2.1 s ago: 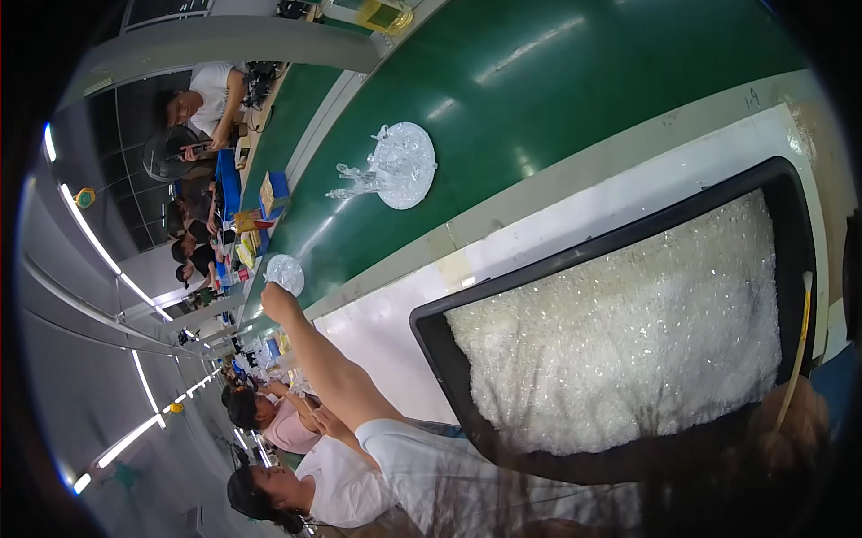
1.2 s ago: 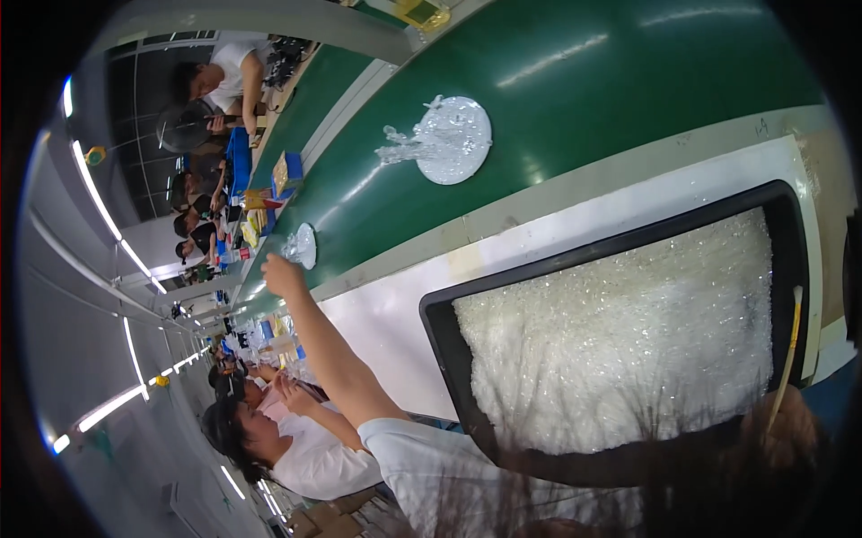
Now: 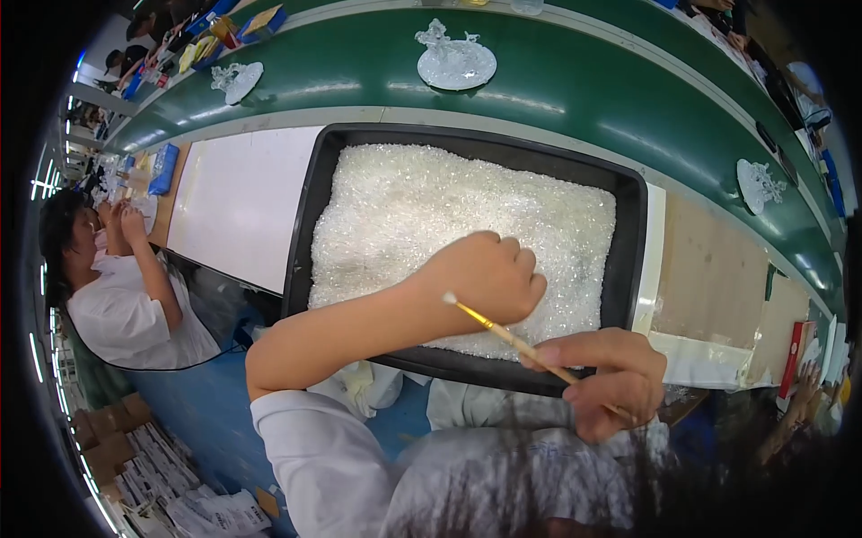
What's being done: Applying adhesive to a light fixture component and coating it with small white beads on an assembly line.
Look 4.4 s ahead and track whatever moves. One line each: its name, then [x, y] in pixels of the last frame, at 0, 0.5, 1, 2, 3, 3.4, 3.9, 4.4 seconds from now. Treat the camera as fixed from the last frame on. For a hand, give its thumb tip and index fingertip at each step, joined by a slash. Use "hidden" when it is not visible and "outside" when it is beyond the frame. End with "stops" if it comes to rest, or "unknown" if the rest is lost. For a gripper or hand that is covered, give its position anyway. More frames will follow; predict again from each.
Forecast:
thin wooden glue brush: [528, 350] [585, 289] [595, 260] [560, 319] [536, 317] [525, 334] [527, 337] [538, 312]
left hand: [507, 293]/[503, 285] [507, 362]/[488, 345] [499, 375]/[481, 364] [494, 390]/[481, 375] [494, 393]/[480, 378] [496, 395]/[484, 385] [499, 387]/[483, 375] [496, 383]/[486, 370]
right hand: [575, 389]/[576, 386] [639, 272]/[615, 258] [660, 261]/[613, 255] [625, 316]/[604, 301] [593, 302]/[585, 289] [581, 324]/[581, 304] [579, 350]/[573, 325] [592, 297]/[587, 299]

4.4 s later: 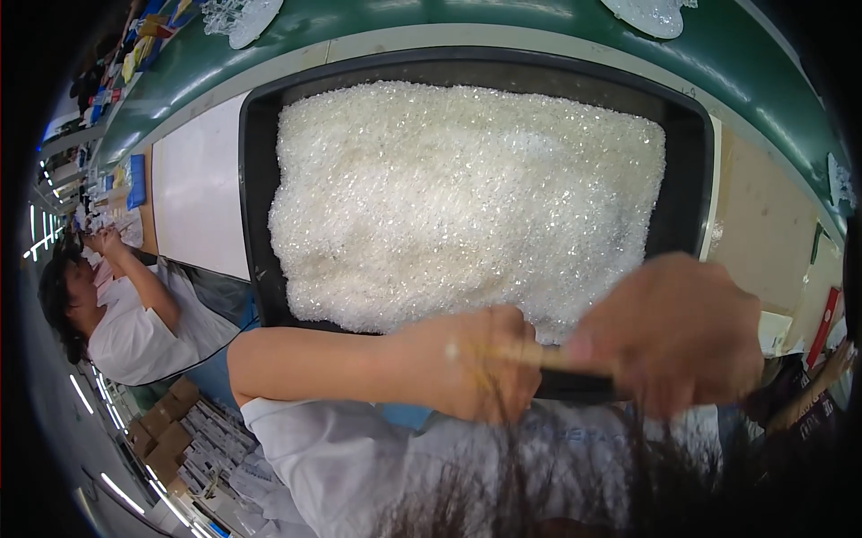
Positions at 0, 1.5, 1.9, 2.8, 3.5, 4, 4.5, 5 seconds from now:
thin wooden glue brush: [555, 359] [554, 323] [569, 302] [544, 400] [566, 392] [559, 398] [564, 390] [496, 382]
left hand: [510, 380]/[498, 365] [521, 383]/[513, 364] [508, 384]/[502, 366] [516, 388]/[510, 367] [518, 385]/[508, 364] [514, 391]/[504, 367] [522, 398]/[513, 360] [524, 393]/[506, 363]
right hand: [639, 343]/[631, 343] [586, 330]/[587, 308] [606, 360]/[599, 333] [628, 427]/[632, 417] [632, 424]/[635, 376] [614, 379]/[637, 351] [640, 392]/[661, 383] [548, 435]/[568, 357]

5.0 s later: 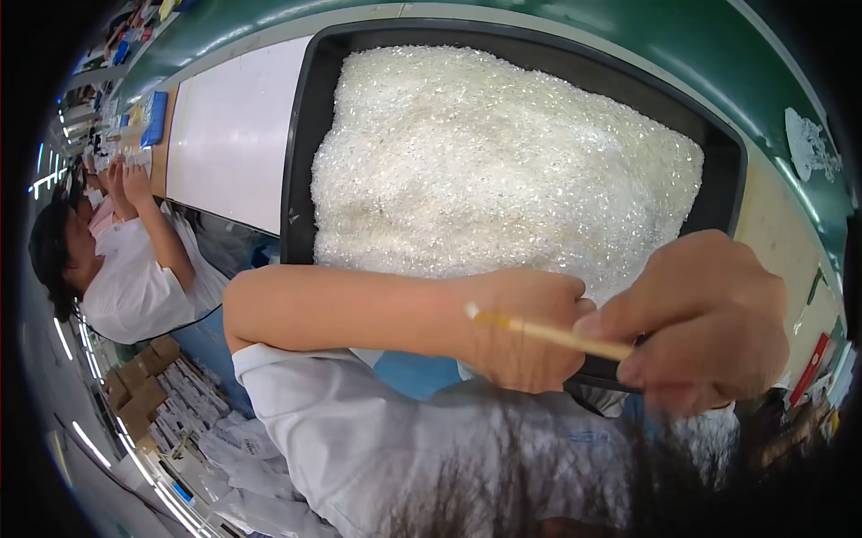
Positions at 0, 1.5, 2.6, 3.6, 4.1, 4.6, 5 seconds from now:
thin wooden glue brush: [579, 342] [563, 357] [541, 236] [433, 196] [482, 177] [485, 226] [474, 246]
left hand: [549, 376]/[535, 345] [540, 362]/[514, 344] [535, 362]/[518, 354] [544, 366]/[532, 347] [551, 362]/[533, 346] [548, 367]/[531, 349] [536, 354]/[535, 337]
right hand: [632, 391]/[642, 323] [595, 356]/[606, 315] [597, 317]/[589, 266] [459, 275]/[392, 299] [443, 209]/[420, 187] [469, 211]/[470, 203] [490, 221]/[478, 233]

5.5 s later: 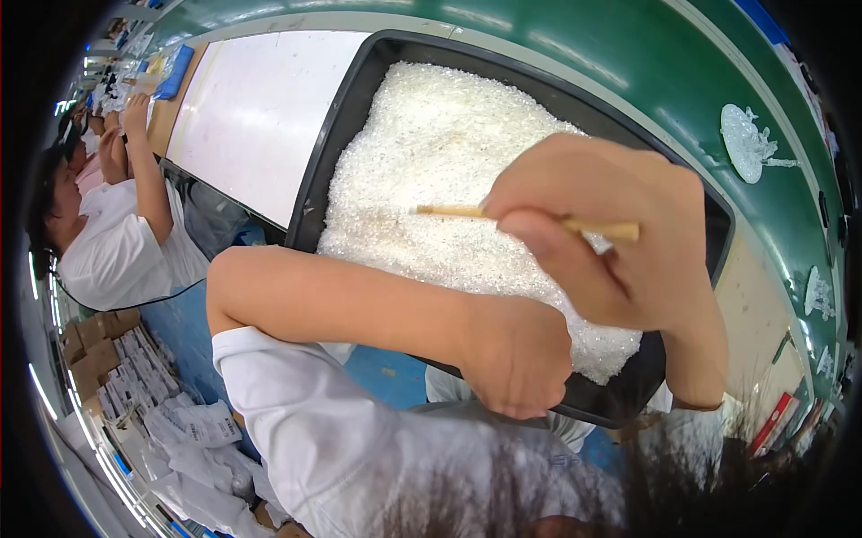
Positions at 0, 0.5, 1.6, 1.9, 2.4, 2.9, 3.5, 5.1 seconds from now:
thin wooden glue brush: [539, 219] [542, 289] [539, 285] [531, 277] [574, 240] [579, 240] [584, 273] [598, 286]
left hand: [529, 396]/[513, 373] [529, 372]/[528, 356] [536, 382]/[530, 365] [527, 387]/[524, 371] [533, 397]/[521, 379] [538, 387]/[517, 376] [523, 393]/[514, 383] [539, 398]/[517, 382]
right hand: [519, 234]/[524, 244] [554, 263]/[528, 267] [498, 286]/[500, 263] [513, 272]/[509, 237] [597, 244]/[542, 240] [620, 240]/[587, 242] [593, 272]/[574, 299] [599, 246]/[601, 265]

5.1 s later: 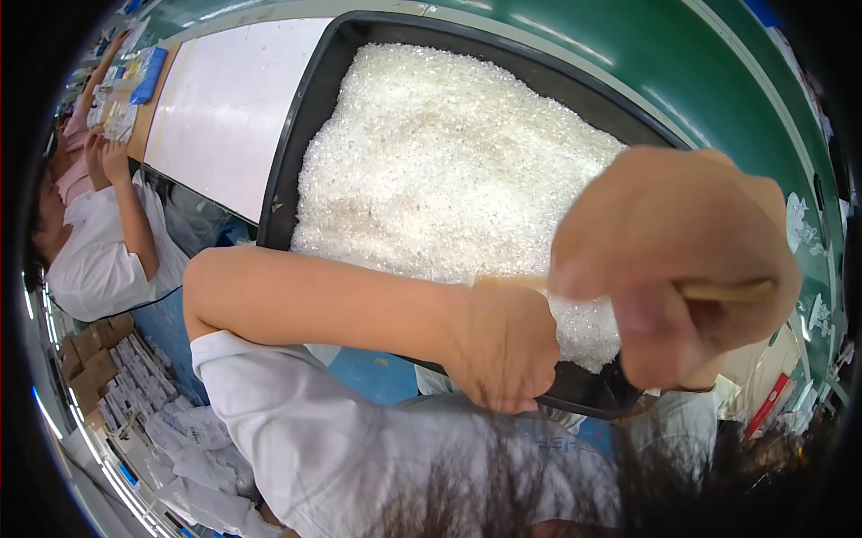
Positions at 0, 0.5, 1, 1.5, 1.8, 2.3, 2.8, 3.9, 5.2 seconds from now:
thin wooden glue brush: [620, 286] [643, 270] [673, 311] [663, 313] [563, 307] [588, 288] [630, 355] [706, 287] [632, 266]
left hand: [541, 394]/[517, 376] [527, 383]/[513, 370] [532, 385]/[510, 368] [532, 391]/[512, 381] [532, 391]/[515, 378] [544, 368]/[529, 379] [542, 400]/[526, 366] [514, 372]/[512, 365] [519, 393]/[521, 383]
right hand: [623, 241]/[624, 262] [667, 309]/[669, 322] [642, 308]/[646, 331] [658, 335]/[647, 358] [605, 378]/[610, 376] [612, 303]/[609, 285] [642, 324]/[627, 314] [687, 232]/[659, 241] [612, 278]/[584, 286]

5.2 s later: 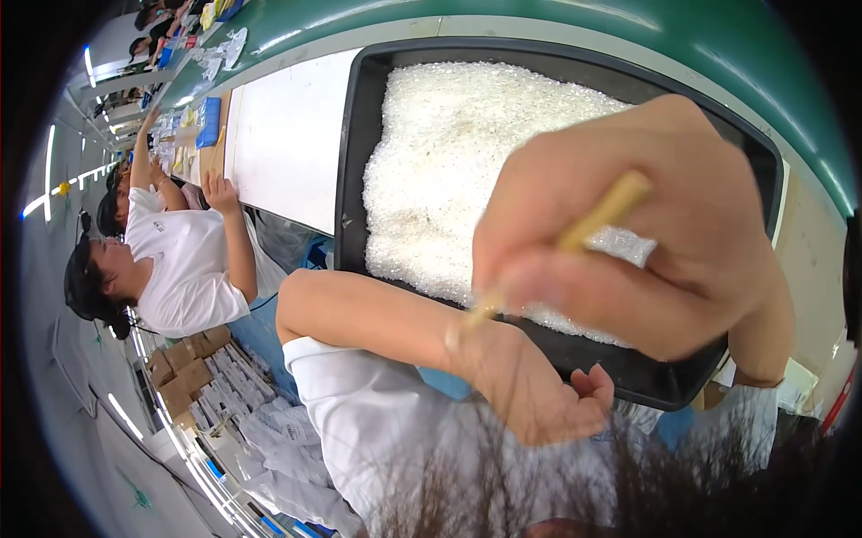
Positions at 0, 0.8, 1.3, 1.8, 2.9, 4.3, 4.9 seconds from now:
thin wooden glue brush: [545, 258] [517, 188] [385, 323] [492, 280] [459, 357] [494, 399] [476, 336]
left hand: [570, 386]/[568, 376] [579, 388]/[575, 364] [617, 171]/[606, 178] [594, 102]/[591, 113] [624, 145]/[616, 157] [631, 146]/[625, 160] [648, 190]/[643, 207]
right hand: [513, 274]/[497, 284] [511, 191]/[509, 189] [487, 412]/[442, 420] [509, 381]/[489, 381] [515, 451]/[504, 449] [537, 460]/[520, 464] [517, 415]/[477, 423]

